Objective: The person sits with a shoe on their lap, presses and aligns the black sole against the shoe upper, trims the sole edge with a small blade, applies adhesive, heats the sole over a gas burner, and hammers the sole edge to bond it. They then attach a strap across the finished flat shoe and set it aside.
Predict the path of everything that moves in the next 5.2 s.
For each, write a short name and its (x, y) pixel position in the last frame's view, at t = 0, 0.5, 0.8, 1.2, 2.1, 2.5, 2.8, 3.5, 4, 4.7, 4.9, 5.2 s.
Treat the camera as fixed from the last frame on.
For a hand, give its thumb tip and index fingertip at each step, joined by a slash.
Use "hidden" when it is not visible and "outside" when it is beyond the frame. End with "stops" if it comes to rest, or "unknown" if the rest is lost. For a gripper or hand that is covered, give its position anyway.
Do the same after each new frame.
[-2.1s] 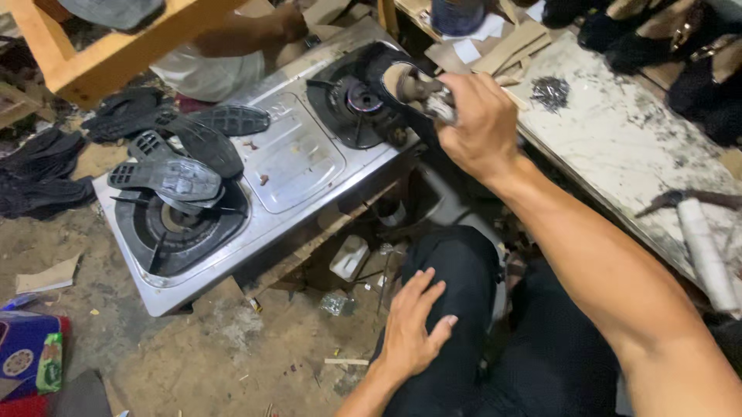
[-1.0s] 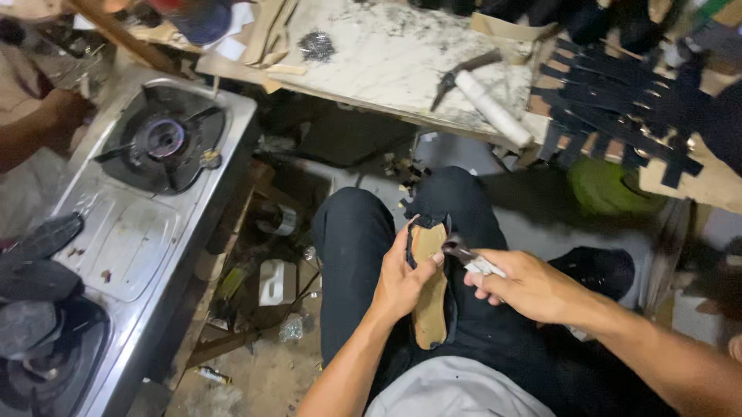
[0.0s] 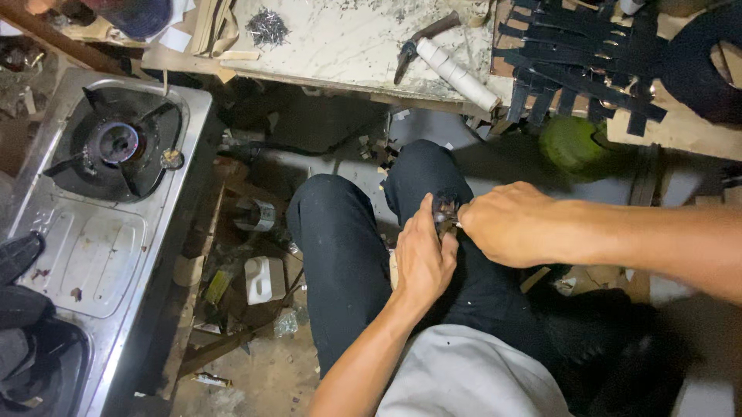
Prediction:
black flat shoe on a wooden last: (444, 232) (430, 244) (434, 245) (442, 244) (439, 262) (448, 256) (438, 266) (441, 265) (444, 268) (439, 270) (431, 272) (426, 274)
metal pincers with white-wrapped handles: (457, 222) (461, 222) (469, 227) (471, 232) (477, 253) (481, 239) (470, 245) (471, 244) (471, 245) (465, 253) (483, 248) (460, 245)
left hand: (446, 233)/(426, 193) (441, 226)/(419, 186) (444, 237)/(421, 190) (448, 240)/(424, 193) (442, 231)/(437, 195) (451, 240)/(435, 201) (440, 224)/(437, 194) (442, 217)/(439, 193) (449, 215)/(448, 198) (442, 217)/(440, 207) (429, 223)/(431, 205) (418, 238)/(422, 203)
right hand: (489, 232)/(486, 228) (476, 238)/(452, 206) (479, 241)/(459, 213) (487, 248)/(462, 223) (478, 264)/(470, 234) (501, 256)/(479, 223) (480, 263)/(470, 224) (475, 261)/(472, 221) (475, 264)/(475, 226) (470, 273)/(469, 237) (479, 264)/(474, 250) (458, 262)/(462, 260)

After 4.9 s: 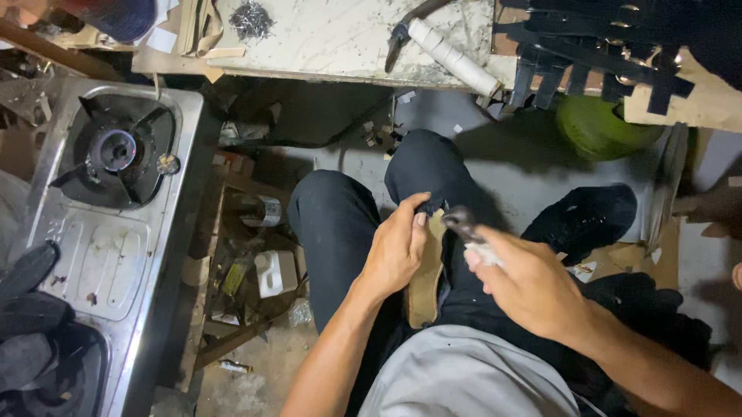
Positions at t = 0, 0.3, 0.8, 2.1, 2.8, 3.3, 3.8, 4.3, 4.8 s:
black flat shoe on a wooden last: (425, 266) (420, 269) (400, 256) (400, 249) (401, 245) (387, 254) (381, 256) (371, 236) (147, 215)
metal pincers with white-wrapped handles: (477, 243) (455, 239) (451, 299) (427, 312) (427, 312) (427, 312) (427, 312) (419, 307) (452, 269)
hammer with white-wrapped handle: (444, 50) (444, 50) (444, 50) (422, 211) (534, 267) (475, 82) (484, 63) stops
left hand: (422, 216)/(425, 196) (411, 232)/(414, 195) (374, 201)/(387, 189) (339, 177)/(391, 170) (336, 181)/(393, 169) (383, 202)/(371, 188) (375, 233)/(361, 196) (377, 235)/(363, 199) (167, 211)/(130, 173)
right hand: (473, 260)/(468, 244) (454, 255)/(459, 253) (445, 275)/(446, 251) (417, 240)/(426, 225) (485, 287)/(471, 254) (468, 111)/(484, 68) (442, 248)/(433, 233) (445, 316)/(440, 307) (452, 290)/(438, 262)

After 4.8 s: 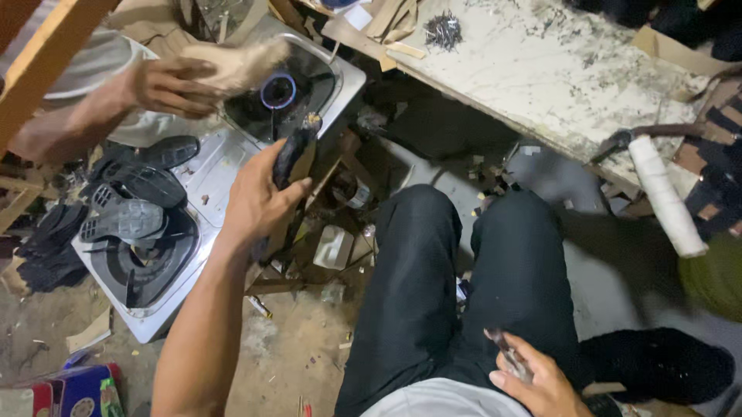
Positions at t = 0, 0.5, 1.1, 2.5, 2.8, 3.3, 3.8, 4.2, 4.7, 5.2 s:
black flat shoe on a wooden last: (290, 180) (221, 138) (316, 161) (494, 344) (478, 282) (449, 266) (470, 303) (463, 291) (465, 305) (464, 296)
metal pincers with white-wrapped handles: (511, 358) (501, 341) (505, 346) (553, 378) (537, 310) (479, 294) (527, 340) (496, 316) (514, 363) (474, 330)
left hand: (306, 184)/(295, 140) (273, 138)/(255, 97) (328, 142)/(308, 96) (493, 363)/(505, 304) (490, 311)/(484, 235) (436, 256)/(459, 227) (478, 311)/(482, 257) (456, 297)/(477, 247) (471, 324)/(474, 276) (443, 297)/(457, 259)
right hand: (498, 376)/(495, 339) (486, 353)/(480, 325) (491, 350)/(487, 326) (539, 381)/(541, 349) (546, 329)/(528, 269) (493, 300)/(486, 255) (520, 361)/(500, 318) (503, 325)/(496, 270) (513, 386)/(489, 336) (477, 322)/(479, 286)

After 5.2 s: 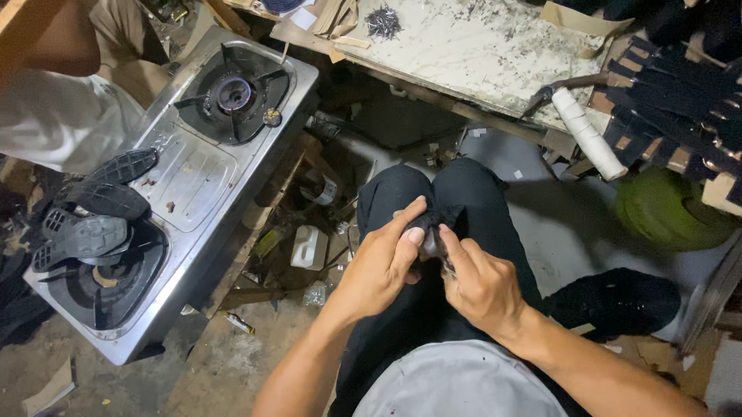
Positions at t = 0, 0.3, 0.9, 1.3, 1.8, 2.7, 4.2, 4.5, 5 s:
black flat shoe on a wooden last: (434, 234) (435, 239) (433, 241) (439, 245) (432, 250) (434, 244) (412, 245) stops
metal pincers with white-wrapped handles: (446, 259) (467, 274) (444, 279) (453, 290) (448, 323) (442, 294) (492, 296) (470, 291) (411, 306)
left hand: (415, 235)/(423, 206) (428, 254)/(428, 220) (417, 249)/(423, 219) (426, 264)/(427, 233) (412, 276)/(413, 243) (417, 276)/(421, 246) (376, 259)/(381, 236) (374, 260)/(382, 237) (368, 260)/(377, 236)
right hand: (450, 262)/(445, 225) (465, 291)/(453, 271) (444, 290)/(442, 245) (469, 315)/(457, 260) (448, 325)/(431, 333) (454, 315)/(450, 288) (463, 281)/(449, 265) (449, 278)/(436, 269) (404, 313)/(417, 313)

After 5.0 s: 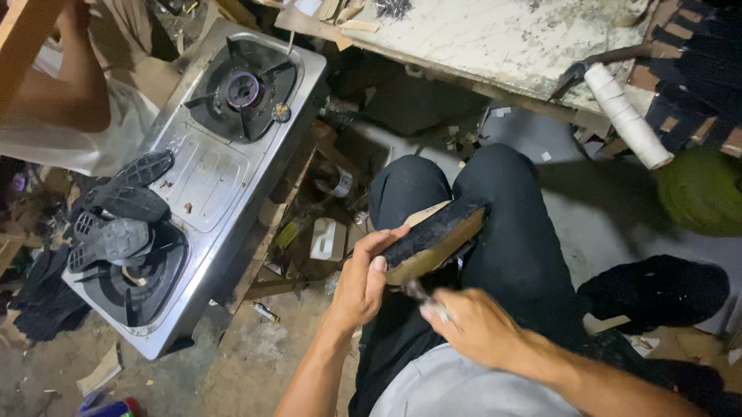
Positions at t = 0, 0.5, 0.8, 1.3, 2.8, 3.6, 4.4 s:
black flat shoe on a wooden last: (429, 243) (449, 258) (464, 253) (460, 254) (463, 258) stops
metal pincers with white-wrapped handles: (431, 303) (466, 332) stops
hammer with white-wrapped handle: (619, 108) (616, 95) (627, 88) (698, 241) (569, 220) (510, 223) (524, 209)
left hand: (384, 259)/(393, 234) (438, 195)/(433, 188) (461, 182)/(459, 180) (477, 182)/(481, 178) (447, 160)/(480, 174) (443, 155)/(485, 160) (445, 156)/(489, 163)
right hand: (424, 311)/(438, 311) (593, 124)/(620, 98) (605, 105)/(628, 81) (646, 256)/(664, 221) (551, 244)/(545, 217) (514, 255)/(522, 228) (520, 237)/(536, 209)

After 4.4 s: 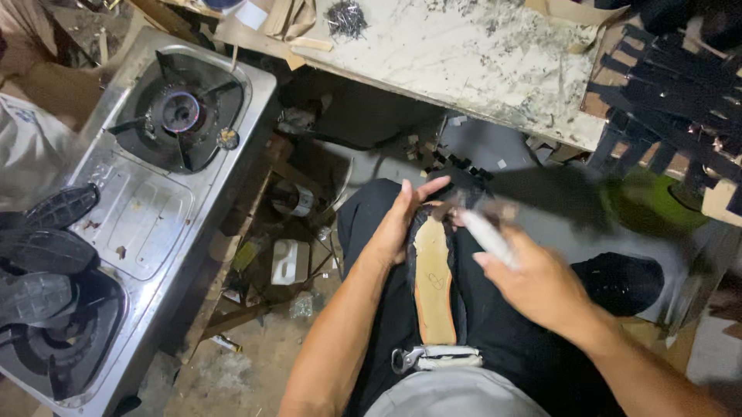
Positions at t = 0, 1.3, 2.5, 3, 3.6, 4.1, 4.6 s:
black flat shoe on a wooden last: (434, 279) (430, 278) (407, 293) (413, 278) (448, 305) (445, 320) (451, 305)
hammer with white-wrapped handle: (487, 235) (551, 305) (559, 126) stops
left hand: (406, 181)/(450, 184) (414, 183)/(445, 184) (369, 244)/(396, 238) (332, 194)/(371, 178) (382, 213)/(435, 218) (398, 219)/(437, 218) (462, 366)/(441, 259)
right hand: (484, 262)/(497, 232) (518, 322)/(514, 319) (447, 335)/(448, 322) (517, 346)/(487, 310) (455, 372)/(484, 331) (478, 384)/(485, 376) (444, 329)/(462, 255)

